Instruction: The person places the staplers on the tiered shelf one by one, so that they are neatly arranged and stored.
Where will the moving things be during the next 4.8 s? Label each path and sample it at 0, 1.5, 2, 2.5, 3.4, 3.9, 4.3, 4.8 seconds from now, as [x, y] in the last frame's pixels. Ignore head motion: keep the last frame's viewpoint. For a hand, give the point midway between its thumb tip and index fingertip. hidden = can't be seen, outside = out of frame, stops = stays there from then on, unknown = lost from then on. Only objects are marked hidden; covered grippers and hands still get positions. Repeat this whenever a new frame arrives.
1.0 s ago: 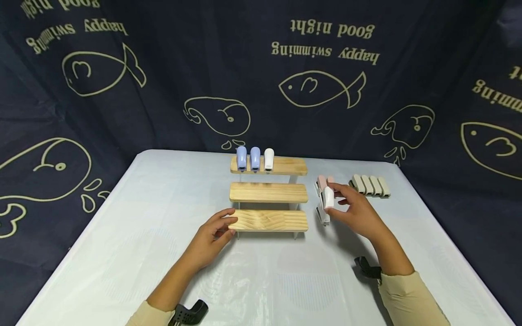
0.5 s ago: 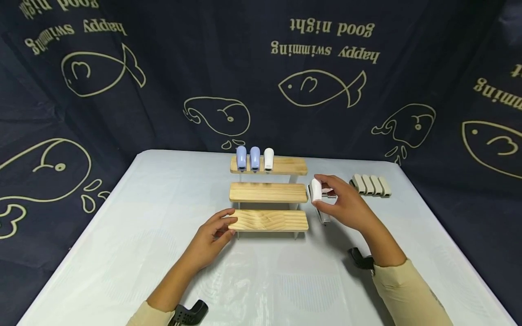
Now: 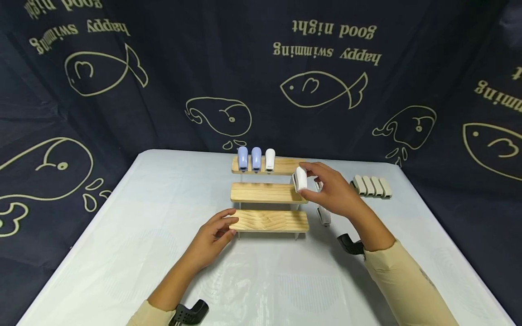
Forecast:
white stapler: [300, 179] [283, 160] stops
right hand: [300, 179] [283, 159] [300, 167] [318, 187] [325, 211] stops

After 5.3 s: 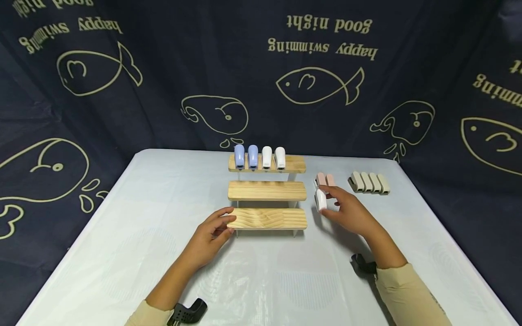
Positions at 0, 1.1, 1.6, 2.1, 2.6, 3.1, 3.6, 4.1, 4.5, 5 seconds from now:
white stapler: [321, 200] [304, 164] [295, 158] stops
right hand: [321, 199] [304, 163] [295, 157] [295, 156] [319, 169] [332, 180] stops

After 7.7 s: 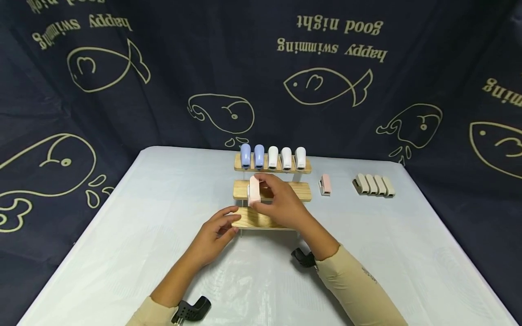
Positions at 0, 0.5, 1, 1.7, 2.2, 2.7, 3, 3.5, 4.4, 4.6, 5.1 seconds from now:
pink stapler: [254, 190] [248, 190] [247, 187] stops
right hand: [252, 191] [247, 189] [245, 189] [245, 186] [246, 187] [267, 179] [310, 169] [333, 179] [329, 181] stops

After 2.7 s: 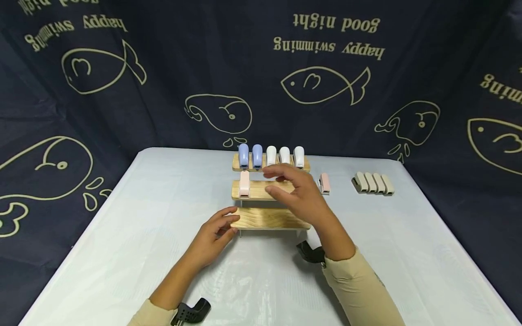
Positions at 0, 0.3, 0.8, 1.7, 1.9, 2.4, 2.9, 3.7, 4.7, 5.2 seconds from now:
pink stapler: [325, 183] [325, 183] [325, 183] [325, 182] [325, 182] [325, 183] [326, 184] [326, 181] [325, 185] [302, 191]
right hand: [265, 179] [308, 168] [332, 178] [328, 180] [326, 181] [325, 182] [326, 183] [328, 181] [324, 184] [302, 190]

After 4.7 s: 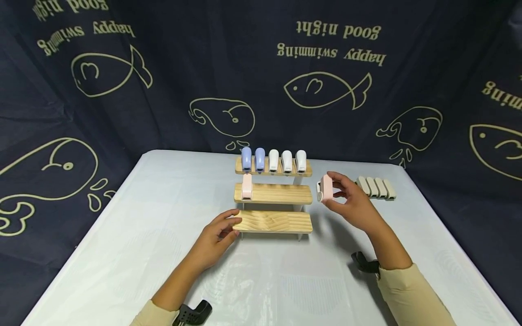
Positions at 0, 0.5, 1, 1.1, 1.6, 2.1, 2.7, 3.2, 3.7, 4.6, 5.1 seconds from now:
pink stapler: [326, 188] [304, 193] [277, 194] [272, 194] [261, 195] [259, 192] [258, 187] stops
right hand: [326, 187] [304, 193] [275, 193] [272, 193] [260, 195] [258, 192] [258, 190] [258, 188] [259, 188] [267, 192] [334, 183]

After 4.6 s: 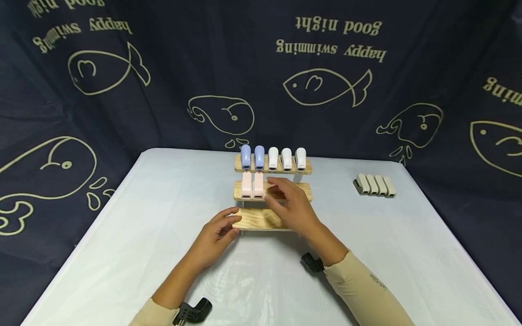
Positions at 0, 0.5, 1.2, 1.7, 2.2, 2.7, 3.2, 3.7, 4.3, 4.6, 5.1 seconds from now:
beige stapler: [389, 186] [389, 186] [389, 186] [387, 186] [384, 188] [385, 188] [385, 187] [386, 187] [388, 181] [373, 177] [344, 173]
right hand: [266, 190] [334, 181] [391, 188] [388, 189] [387, 189] [387, 188] [388, 186] [391, 186] [389, 178] [375, 174] [344, 173]

